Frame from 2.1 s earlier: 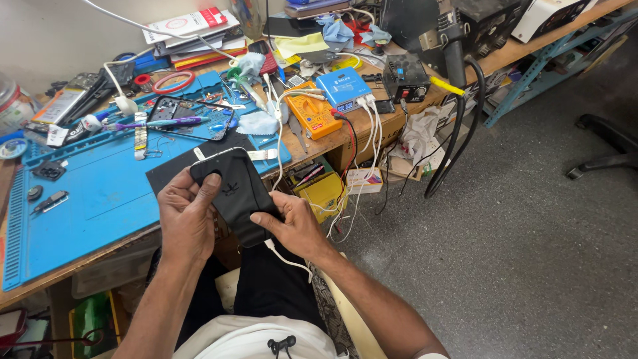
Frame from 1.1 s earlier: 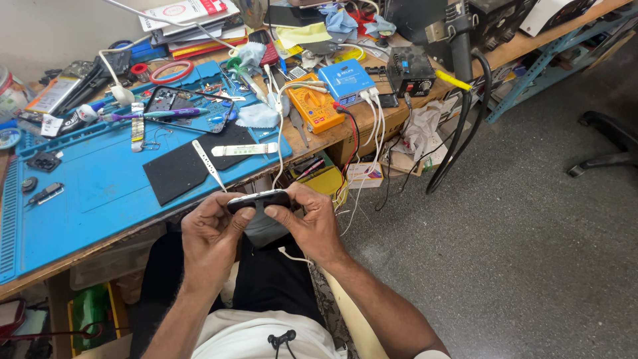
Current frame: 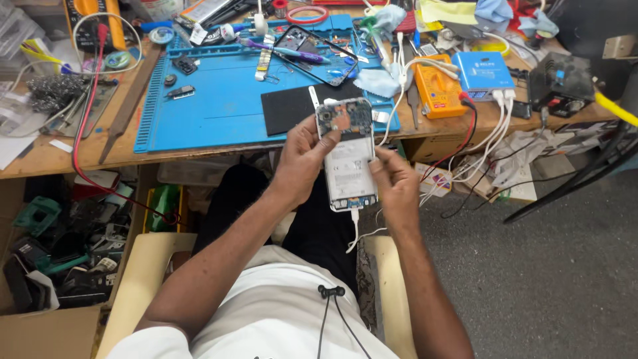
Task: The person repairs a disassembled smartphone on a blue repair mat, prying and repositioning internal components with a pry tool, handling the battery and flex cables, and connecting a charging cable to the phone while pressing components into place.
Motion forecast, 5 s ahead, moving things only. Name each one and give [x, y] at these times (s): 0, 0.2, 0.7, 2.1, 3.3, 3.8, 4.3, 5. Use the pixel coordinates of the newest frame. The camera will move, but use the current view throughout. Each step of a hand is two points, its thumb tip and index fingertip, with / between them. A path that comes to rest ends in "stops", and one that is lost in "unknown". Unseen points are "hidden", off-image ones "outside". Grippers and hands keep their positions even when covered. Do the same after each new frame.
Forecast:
disassembled smartphone: [347, 155] [359, 182] [357, 186] [355, 189] [352, 192] [350, 189] [327, 181] [326, 181]
silver phone battery: [350, 168] [359, 195] [355, 200] [352, 204] [349, 207] [349, 205] [327, 201] [326, 203]
left hand: [339, 133]/[347, 120] [356, 162]/[364, 150] [359, 162]/[362, 158] [346, 169]/[353, 154] [340, 170]/[351, 163] [339, 173]/[350, 158] [312, 162]/[325, 142] [314, 162]/[325, 140]
right hand: [371, 162]/[368, 149] [390, 164]/[385, 152] [371, 167]/[371, 163] [365, 168]/[366, 163] [346, 176]/[359, 157] [351, 172]/[361, 141] [335, 179]/[331, 163] [336, 179]/[325, 164]

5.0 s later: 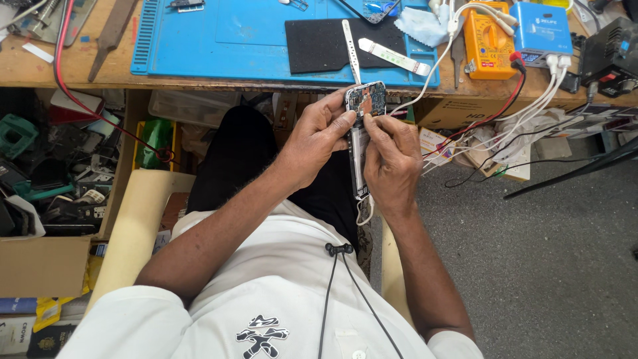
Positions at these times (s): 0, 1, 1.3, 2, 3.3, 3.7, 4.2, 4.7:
disassembled smartphone: [363, 136] [332, 134] [328, 138] [324, 147] [293, 56] [213, 2] outside outside
silver phone battery: [359, 160] [319, 152] [312, 159] [302, 171] [287, 64] outside outside outside
metal tweezers: [351, 51] [351, 51] [351, 51] [351, 51] [351, 51] [351, 51] [366, 26] outside
left hand: [355, 113]/[368, 90] [315, 118]/[326, 95] [318, 132]/[324, 106] [316, 129]/[322, 118] [268, 46]/[276, 28] outside outside outside
right hand: [372, 134]/[365, 117] [344, 139]/[353, 116] [334, 128]/[366, 82] [322, 124]/[354, 79] [301, 120]/[330, 55] [267, 35]/outside [354, 12]/outside outside

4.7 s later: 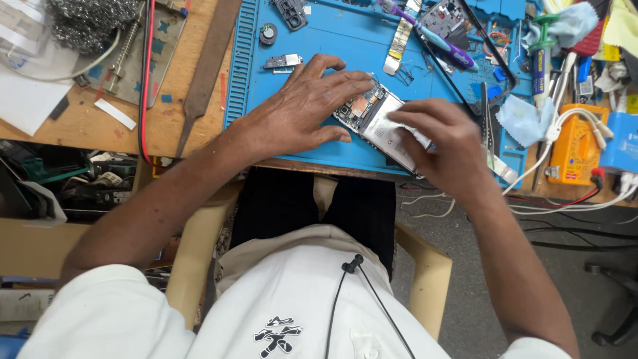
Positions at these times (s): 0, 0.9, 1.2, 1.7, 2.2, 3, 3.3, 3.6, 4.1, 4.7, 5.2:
disassembled smartphone: [387, 122] [382, 108] [383, 108] [391, 118] [388, 118] [400, 120] [393, 124] [396, 126] [396, 121] [378, 125] [385, 117]
silver phone battery: [393, 130] [382, 113] [382, 113] [395, 118] [396, 118] [431, 93] [493, 91] [499, 87] [489, 76] stops
left hand: [351, 142]/[374, 79] [334, 133]/[357, 93] [343, 125]/[363, 69] [351, 132]/[375, 74] [349, 133]/[373, 83] [353, 130]/[371, 89] [352, 138]/[372, 90] [356, 137]/[371, 86] [356, 134]/[371, 79] [340, 111]/[363, 75] [320, 96]/[357, 76]
right hand: [405, 131]/[396, 114] [396, 115]/[371, 96] [392, 123]/[393, 99] [415, 115]/[424, 96] [417, 115]/[426, 106] [465, 102]/[471, 103] [537, 59]/[534, 72] [536, 74]/[538, 66] [411, 92]/[397, 86] [428, 160]/[427, 144] [374, 102]/[373, 96]

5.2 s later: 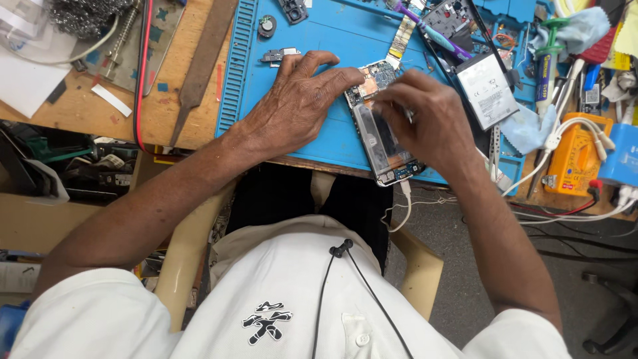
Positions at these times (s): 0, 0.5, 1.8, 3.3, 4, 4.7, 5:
disassembled smartphone: [385, 122] [385, 116] [389, 113] [387, 120] [388, 118] [378, 110] [367, 108]
orange flex cable: hidden hidden hidden [388, 127] [397, 142] [392, 112] [386, 123]
translucent plastic film: [381, 135] [365, 121] [397, 123] hidden [412, 94] [406, 85] [403, 81]
left hand: [322, 98]/[360, 79] [346, 107]/[361, 82] [368, 144]/[368, 115] [365, 172]/[377, 140] [354, 143]/[355, 102] [354, 77]/[372, 69] [339, 98]/[357, 81]
right hand: [375, 106]/[374, 100] [371, 113]/[383, 119] [376, 158]/[394, 155] [398, 107]/[390, 93] [408, 120]/[411, 118] [366, 99]/[393, 76] [362, 109]/[368, 96]

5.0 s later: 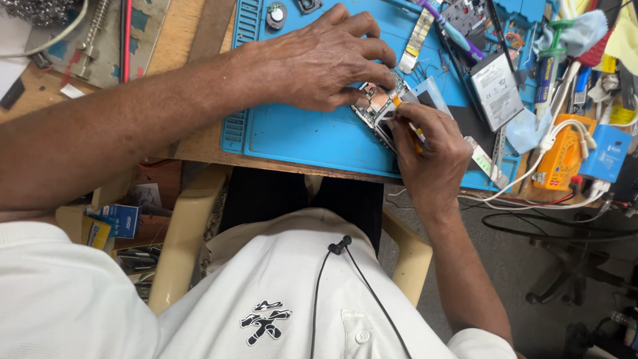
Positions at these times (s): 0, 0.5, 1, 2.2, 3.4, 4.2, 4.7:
right hand: [393, 121]/[402, 110] [389, 126]/[391, 104] [394, 123]/[389, 107] [397, 126]/[383, 107] [396, 123]/[383, 104] [397, 125]/[379, 105] [395, 127]/[382, 111]

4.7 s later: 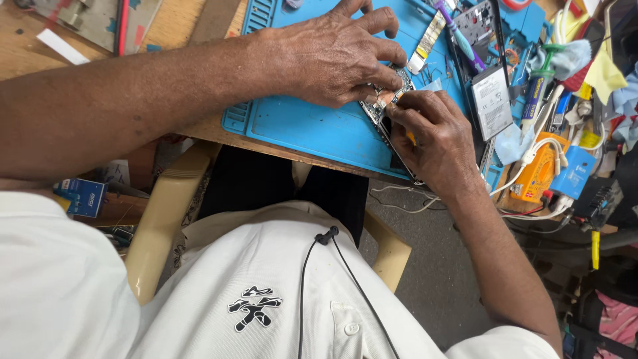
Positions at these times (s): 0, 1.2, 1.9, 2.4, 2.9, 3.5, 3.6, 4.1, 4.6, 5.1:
disassembled smartphone: [401, 122] [402, 123] [400, 122] [403, 130] [407, 146] [414, 147] [415, 145] [415, 150] [417, 150] [411, 151]
orange flex cable: [411, 137] [416, 139] [409, 120] [407, 134] [406, 146] [406, 146] [406, 146] [408, 150] [406, 151] [403, 155]
translucent plastic film: [433, 87] [433, 87] [433, 87] [431, 111] [429, 131] [442, 171] stops
left hand: [378, 102]/[392, 88] [381, 106]/[399, 93] [382, 109]/[395, 94] [383, 113]/[398, 100] [375, 108]/[386, 106] [368, 143]/[394, 111] [368, 146]/[395, 115] [370, 151]/[392, 122] [370, 153]/[394, 118] [370, 172]/[389, 138]
right hand: [398, 127]/[389, 110] [403, 127]/[391, 106] [404, 138]/[395, 118] [405, 132]/[393, 119] [434, 156]/[440, 135] [443, 189]/[442, 175] [445, 181]/[443, 167] [408, 125]/[403, 119] [405, 122]/[400, 116] [397, 129]/[396, 120]

